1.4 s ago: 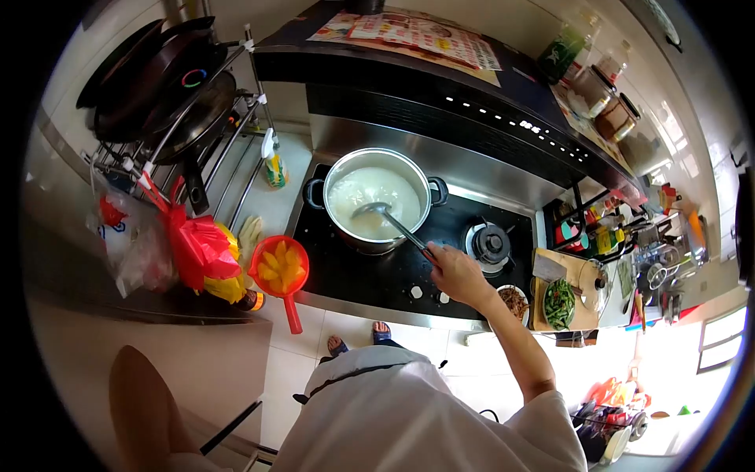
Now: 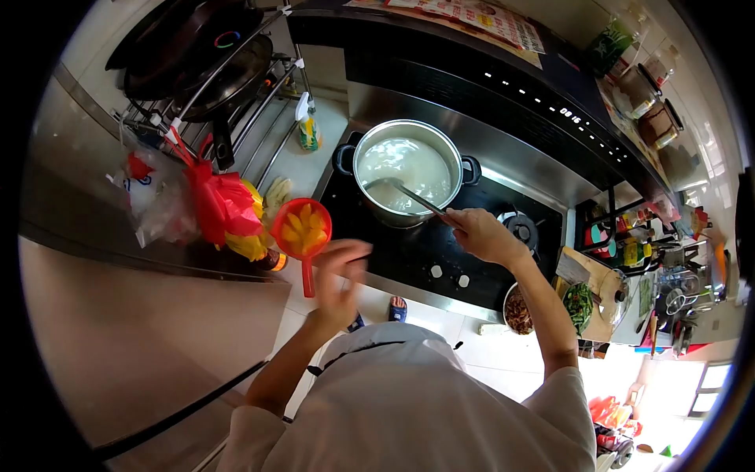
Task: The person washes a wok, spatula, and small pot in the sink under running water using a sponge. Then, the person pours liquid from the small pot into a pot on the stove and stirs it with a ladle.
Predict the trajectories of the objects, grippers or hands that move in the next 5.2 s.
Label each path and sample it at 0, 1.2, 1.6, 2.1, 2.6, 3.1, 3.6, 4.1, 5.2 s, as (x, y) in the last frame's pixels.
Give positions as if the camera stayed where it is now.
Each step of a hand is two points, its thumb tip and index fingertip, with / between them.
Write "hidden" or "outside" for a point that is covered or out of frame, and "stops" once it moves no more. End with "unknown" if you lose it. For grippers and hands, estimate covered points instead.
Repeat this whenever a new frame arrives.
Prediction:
metal ladle: (409, 195) (405, 177) (436, 205) (434, 202) (405, 175) (443, 162) (423, 204) (414, 184) (430, 169)
left hand: (361, 269)/(360, 256) (413, 287)/(426, 273) (352, 323)/(351, 314) (323, 382)/(326, 353) (322, 387)/(323, 356) (322, 388)/(322, 356) unknown
right hand: (458, 229)/(449, 215) (443, 219)/(438, 204) (488, 231)/(478, 216) (491, 228)/(481, 210) (452, 203)/(440, 188) (480, 193)/(476, 182) (471, 203)/(481, 216) (454, 209)/(452, 218) (465, 204)/(465, 204)

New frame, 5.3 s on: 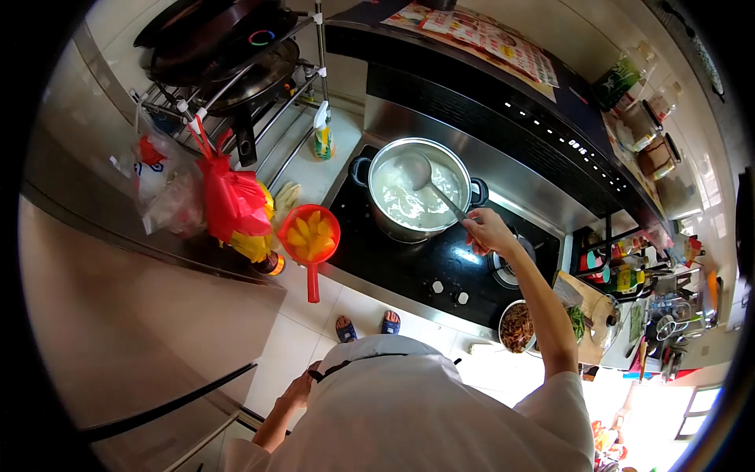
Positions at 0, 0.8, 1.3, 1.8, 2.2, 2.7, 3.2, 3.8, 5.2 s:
metal ladle: (438, 191) (447, 201) (464, 201) (443, 212) (430, 182) (457, 190) (426, 221) (438, 197) (433, 211)
right hand: (465, 221)/(467, 229) (480, 228)/(479, 237) (515, 235)/(510, 218) (491, 240)/(479, 229) (468, 216)/(459, 202) (495, 201)/(497, 203) (466, 227)/(471, 235) (481, 232)/(478, 229) (477, 232)/(471, 226)

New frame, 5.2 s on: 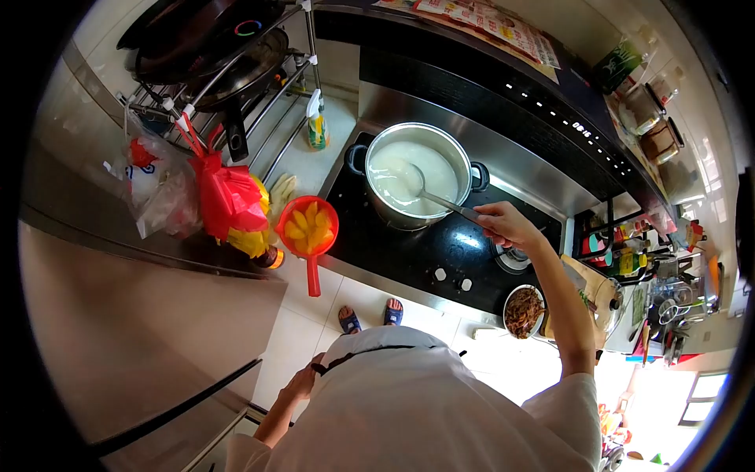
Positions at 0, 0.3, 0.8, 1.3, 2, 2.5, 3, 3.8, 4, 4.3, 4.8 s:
metal ladle: (434, 198) (445, 198) (464, 194) (473, 170) (448, 204) (433, 170) (433, 213) (432, 238) hidden hidden hidden
left hand: (325, 388)/(321, 359) (325, 387)/(321, 357) (325, 382)/(323, 352) (323, 385)/(321, 355) (318, 385)/(316, 355) (312, 387)/(311, 359) (326, 397)/(330, 371) (450, 398)/(473, 395) (502, 394)/(506, 392) (569, 394)/(572, 390) (617, 362)/(619, 357)
right hand: (480, 219)/(473, 212) (502, 221)/(492, 215) (516, 224)/(505, 216) (524, 210)/(524, 193) (508, 244)/(488, 224) (463, 235)/(457, 204) (448, 293)/(455, 261) (513, 435)/(518, 426) (538, 427)/(542, 419) (598, 409)/(601, 403) (634, 379)/(637, 373)

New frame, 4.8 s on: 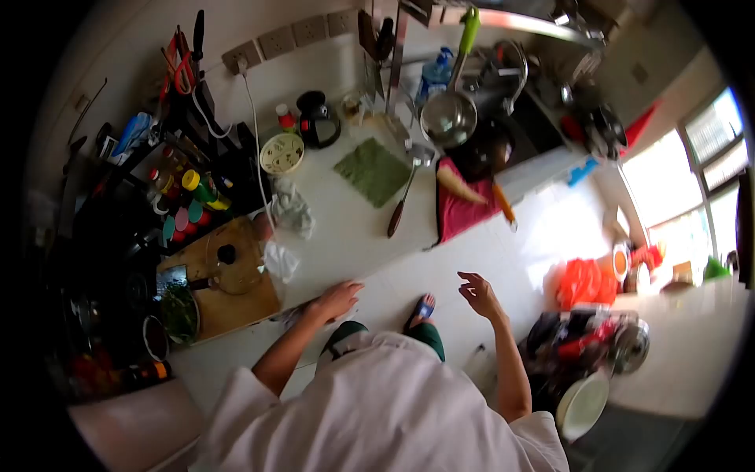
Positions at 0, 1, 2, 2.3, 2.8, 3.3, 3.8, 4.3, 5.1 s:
small steel pot with green handle: (448, 117) (446, 118) (530, 106) (565, 114) (516, 107) stops
crumpled white cloth: (291, 210) (289, 202) (372, 164) stops
left hand: (359, 299)/(363, 285) (307, 215)/(299, 210) (432, 131)/(431, 117) (491, 114)/(492, 104) (485, 97)/(488, 82) (470, 99)/(468, 90) (480, 90)/(469, 88) (475, 84)/(469, 87) (476, 83)/(468, 86)
right hand: (462, 289)/(461, 274) (453, 75)/(450, 71) (559, 82)/(561, 81) (569, 100)/(572, 96) (543, 88)/(544, 91) stops

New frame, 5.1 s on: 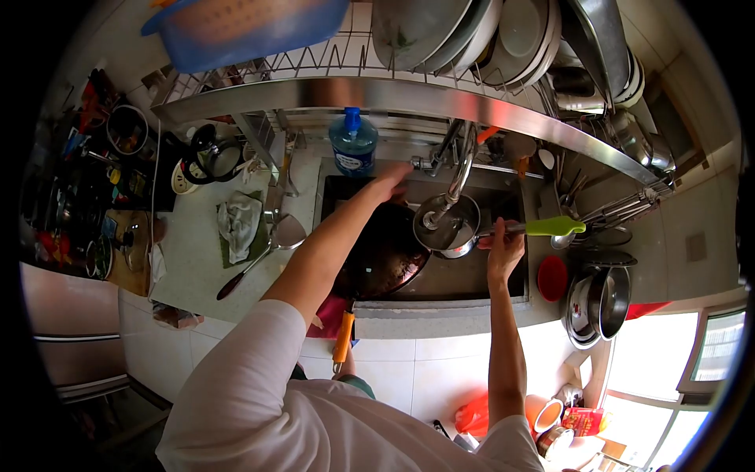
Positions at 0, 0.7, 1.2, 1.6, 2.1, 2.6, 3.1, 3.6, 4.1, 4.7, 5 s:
small steel pot with green handle: (448, 225) (465, 242) (403, 302) (194, 260) (96, 233) (63, 207) (60, 193) (56, 199) (69, 204) (174, 267) (194, 212)
left hand: (412, 167)/(408, 164) (392, 224)/(396, 214) (227, 409)/(236, 402) (174, 403)/(183, 400) (152, 402)/(155, 403) (122, 359)/(125, 361) (96, 331)/(98, 331) (100, 331)/(103, 330) (92, 319)/(95, 319) stops
right hand: (500, 220)/(502, 222) (510, 256)/(511, 258) (416, 363)/(427, 352) (148, 281)/(158, 287) (64, 222)/(68, 223) (41, 211)/(43, 209) (43, 214)/(42, 212) (46, 229)/(43, 229) (52, 245)/(48, 242) (137, 300)/(142, 299) (153, 259)/(154, 251)

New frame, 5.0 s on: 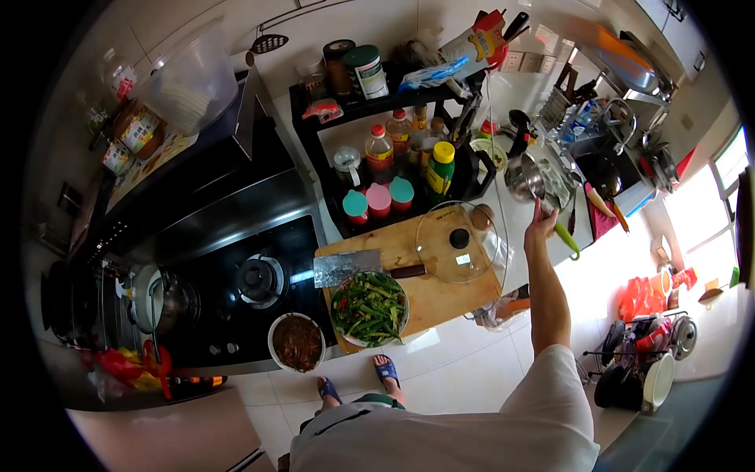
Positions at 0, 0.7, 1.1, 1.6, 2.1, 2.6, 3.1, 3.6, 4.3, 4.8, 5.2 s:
metal ladle: (152, 316) (152, 316) (152, 316) (152, 316) (152, 316) (152, 316) (152, 304) (147, 328) (149, 292) stops
small steel pot with green handle: (527, 179) (501, 150) (497, 149) (497, 149) (497, 149) (497, 149) hidden hidden hidden hidden hidden
left hand: (301, 438)/(299, 438) (297, 437)/(295, 439) (296, 449)/(294, 451) (303, 460)/(301, 460) outside/(278, 463) outside/(245, 463) (222, 446)/(214, 430) (200, 432)/(195, 415) (193, 433)/(189, 419) stops
right hand: (558, 210)/(548, 208) (533, 179)/(522, 176) (510, 195)/(507, 195) (498, 271)/(489, 266) (223, 420)/(216, 408) (155, 360)/(143, 341) (150, 335)/(142, 323) (136, 348)/(133, 339) (144, 325)/(140, 312) stops

